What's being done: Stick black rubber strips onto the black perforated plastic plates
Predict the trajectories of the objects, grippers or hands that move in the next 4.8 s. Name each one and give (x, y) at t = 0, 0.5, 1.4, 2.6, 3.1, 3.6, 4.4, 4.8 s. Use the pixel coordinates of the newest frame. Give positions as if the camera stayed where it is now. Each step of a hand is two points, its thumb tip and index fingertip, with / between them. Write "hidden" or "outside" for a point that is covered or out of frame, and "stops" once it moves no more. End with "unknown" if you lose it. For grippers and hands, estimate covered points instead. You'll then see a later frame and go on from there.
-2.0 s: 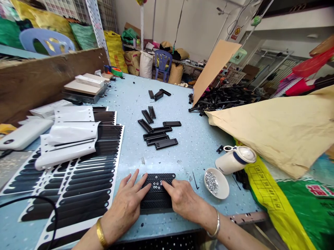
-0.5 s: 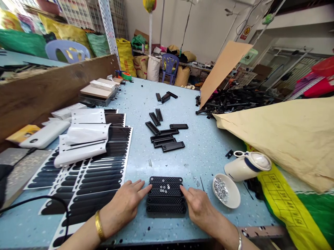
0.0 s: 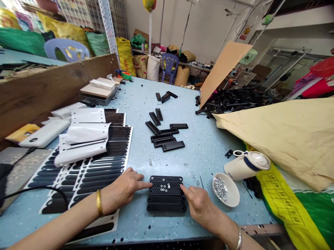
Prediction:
small silver nut: hidden hidden hidden hidden (176, 190) (183, 192) stops
right hand: (192, 197)/(180, 186) (192, 197)/(180, 186) (186, 187)/(178, 185) (182, 194)/(176, 191) (185, 202)/(175, 191) (189, 199)/(181, 193) (191, 197)/(181, 192) (189, 196)/(180, 192)

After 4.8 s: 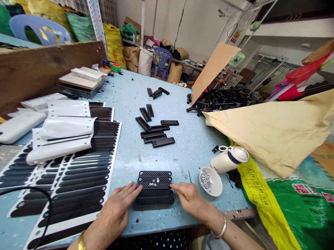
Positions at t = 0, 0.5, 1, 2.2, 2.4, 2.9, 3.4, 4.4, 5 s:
left hand: (125, 202)/(144, 186) (126, 202)/(145, 186) (124, 203)/(144, 187) (117, 200)/(141, 188) (119, 200)/(141, 190) (119, 200)/(140, 186) (124, 197)/(141, 187) (147, 187)/(148, 193) (146, 196)/(143, 201)
right hand: (177, 190)/(169, 187) (176, 190)/(169, 188) (177, 191)/(169, 187) (177, 192)/(169, 187) (177, 191)/(168, 188) (177, 191)/(168, 187) (177, 191)/(169, 187) (158, 186)/(156, 192) (159, 192)/(157, 190)

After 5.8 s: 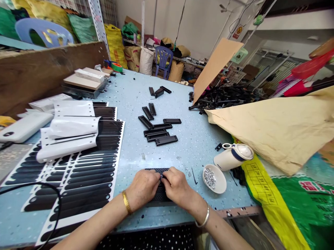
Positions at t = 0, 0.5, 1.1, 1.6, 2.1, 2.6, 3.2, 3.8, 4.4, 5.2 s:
small silver nut: hidden hidden hidden (166, 192) (166, 192) (176, 190) stops
left hand: (157, 179)/(156, 184) (155, 180)/(158, 183) (154, 196)/(159, 201) (140, 197)/(150, 188) (136, 200)/(152, 191) (132, 202)/(149, 193) (130, 204)/(147, 194) (123, 210)/(145, 193) (137, 212)/(144, 189) (117, 201)/(144, 190)
right hand: (165, 179)/(163, 182) (166, 179)/(163, 182) (168, 194)/(165, 198) (177, 198)/(166, 192) (176, 198)/(167, 195) (186, 199)/(176, 195) (187, 207)/(173, 194) (188, 208)/(173, 193) (186, 207)/(173, 194) (187, 206)/(173, 193)

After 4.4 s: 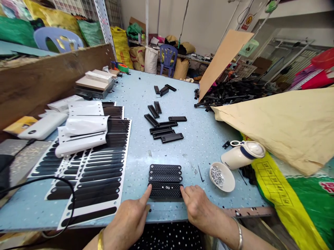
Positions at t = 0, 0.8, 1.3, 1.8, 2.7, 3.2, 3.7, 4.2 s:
small silver nut: hidden hidden hidden (162, 193) (163, 192) (162, 193) (160, 193) (151, 194)
small silver nut: hidden hidden hidden (171, 192) (184, 193) stops
left hand: (145, 205)/(151, 184) (126, 194)/(150, 185) (150, 194)/(163, 182) (147, 202)/(162, 193) (143, 209)/(163, 194) (144, 211)/(164, 195) (148, 209)/(166, 192) (137, 212)/(157, 193)
right hand: (192, 203)/(179, 190) (193, 202)/(180, 189) (181, 188)/(179, 193) (178, 195)/(173, 196) (195, 211)/(182, 194) (195, 213)/(182, 195) (194, 213)/(182, 195) (192, 211)/(182, 196)

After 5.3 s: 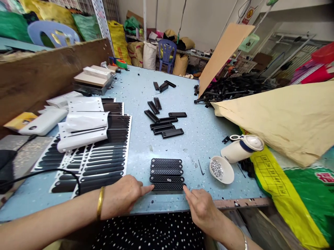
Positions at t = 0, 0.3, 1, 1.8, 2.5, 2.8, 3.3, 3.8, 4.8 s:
pair of small silver nuts: (169, 180) (169, 180) (169, 180) (169, 180) (169, 181) (170, 180) (190, 175) (226, 165) hidden
left hand: (132, 196)/(154, 188) (145, 205)/(155, 185) (125, 200)/(136, 181) (119, 207)/(126, 183) (123, 219)/(132, 200) (139, 220)/(149, 201) (140, 221)/(146, 209) (156, 231)/(166, 218) (148, 161)/(150, 152)
right hand: (191, 198)/(182, 187) (189, 198)/(182, 187) (188, 196)/(181, 188) (185, 187)/(180, 186) (171, 180)/(171, 190) (175, 181)/(172, 190) (193, 175)/(189, 179) (230, 171)/(225, 165) (183, 181)/(183, 170)

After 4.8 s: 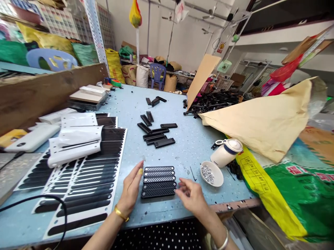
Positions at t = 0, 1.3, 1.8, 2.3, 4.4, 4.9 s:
sheet of black rubber strips: (95, 176) (95, 176) (95, 176) (113, 184) (119, 185) (117, 186)
left hand: (142, 169)/(144, 161) (60, 240)/(57, 226) outside outside/(47, 244) unknown
right hand: (176, 187)/(176, 177) (73, 243)/(83, 220) unknown

